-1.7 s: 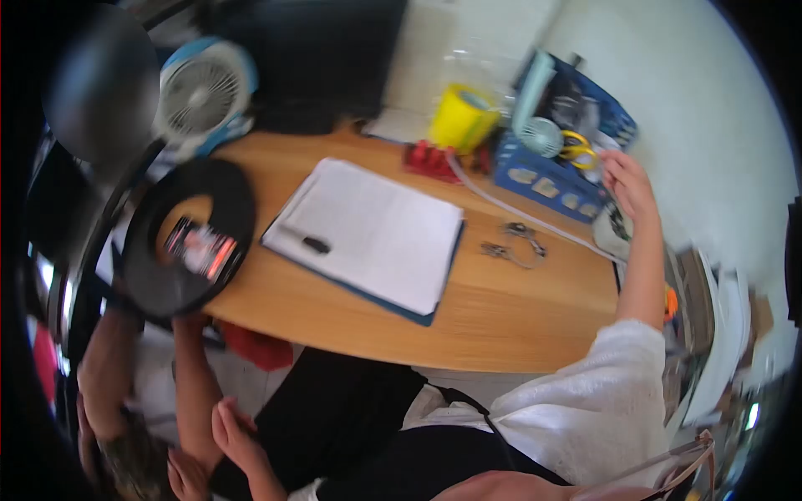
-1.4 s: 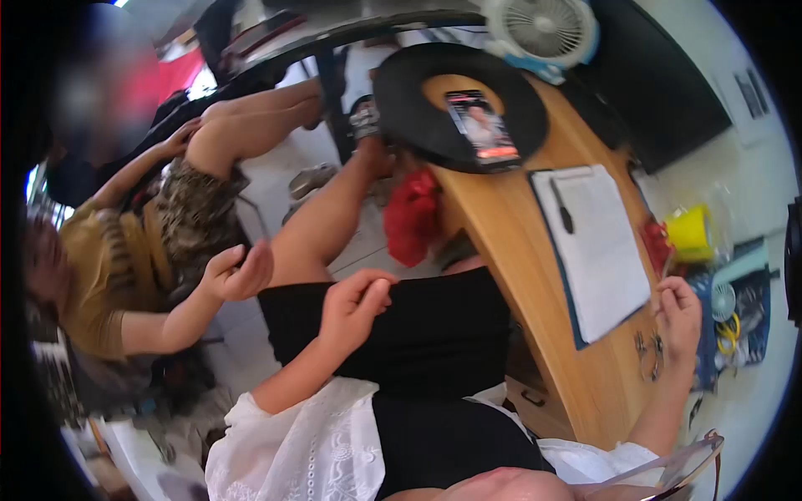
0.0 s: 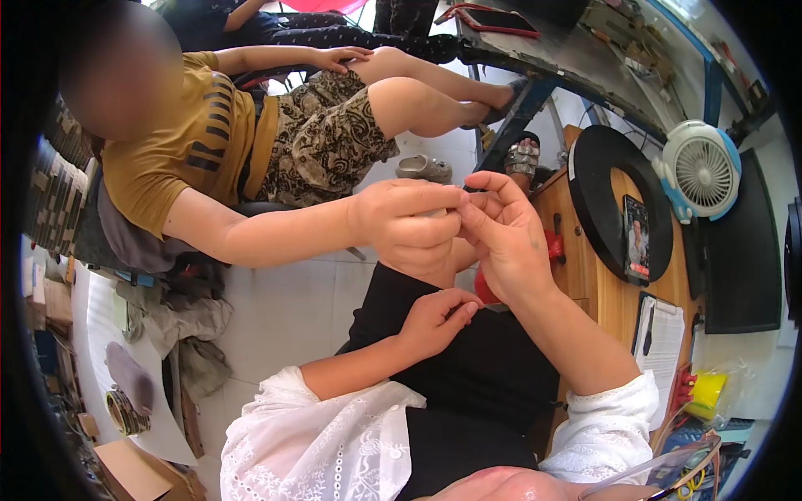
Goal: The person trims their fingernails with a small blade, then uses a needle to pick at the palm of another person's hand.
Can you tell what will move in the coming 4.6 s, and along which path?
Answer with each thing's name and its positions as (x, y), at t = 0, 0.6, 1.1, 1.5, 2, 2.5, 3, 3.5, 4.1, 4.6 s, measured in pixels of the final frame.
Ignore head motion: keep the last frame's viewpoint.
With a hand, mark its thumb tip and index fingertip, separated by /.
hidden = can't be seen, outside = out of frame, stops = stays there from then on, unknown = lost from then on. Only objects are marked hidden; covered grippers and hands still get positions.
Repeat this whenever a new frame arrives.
left hand: (474, 305)/(478, 306) (465, 326)/(476, 309) (524, 300)/(510, 290) (503, 290)/(510, 276) (503, 309)/(506, 292) (500, 306)/(500, 290) (557, 276)/(555, 269) (561, 267)/(561, 261) (563, 278)/(561, 275) (501, 309)/(501, 304)
right hand: (469, 203)/(469, 179) (592, 243)/(582, 267) (558, 350)/(553, 345) (534, 319)/(536, 308) (538, 335)/(533, 319) (539, 336)/(534, 318) (539, 334)/(534, 318) (539, 335)/(534, 317) (539, 336)/(533, 317) (540, 327)/(541, 322)

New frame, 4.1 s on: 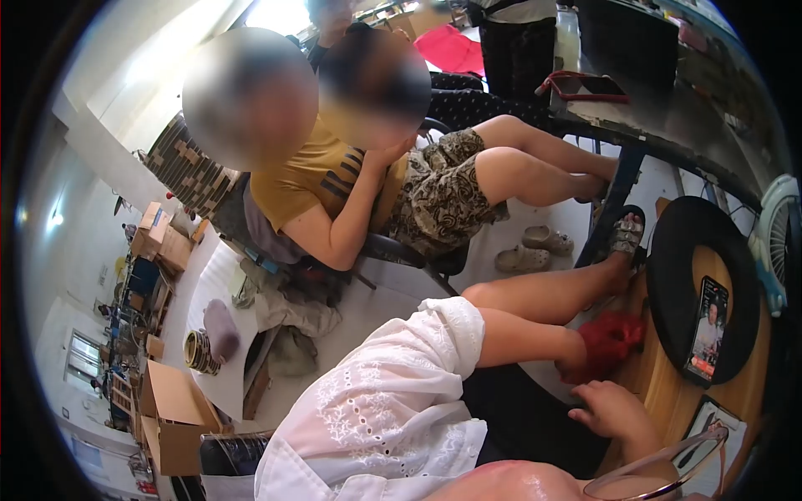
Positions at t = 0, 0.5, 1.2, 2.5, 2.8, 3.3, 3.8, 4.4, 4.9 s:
thin metal-framed eyeglasses: hidden hidden hidden hidden hidden (653, 429) (652, 423) (621, 396) (741, 399)
left hand: (623, 363)/(624, 360) (559, 383)/(563, 379) (582, 378)/(591, 372) outside outside (629, 369)/(653, 379) (638, 399)/(663, 411) (605, 371)/(623, 368) (621, 345)/(642, 345)
right hand: (573, 414)/(576, 394) (577, 406)/(581, 401) (579, 397)/(581, 392) unknown

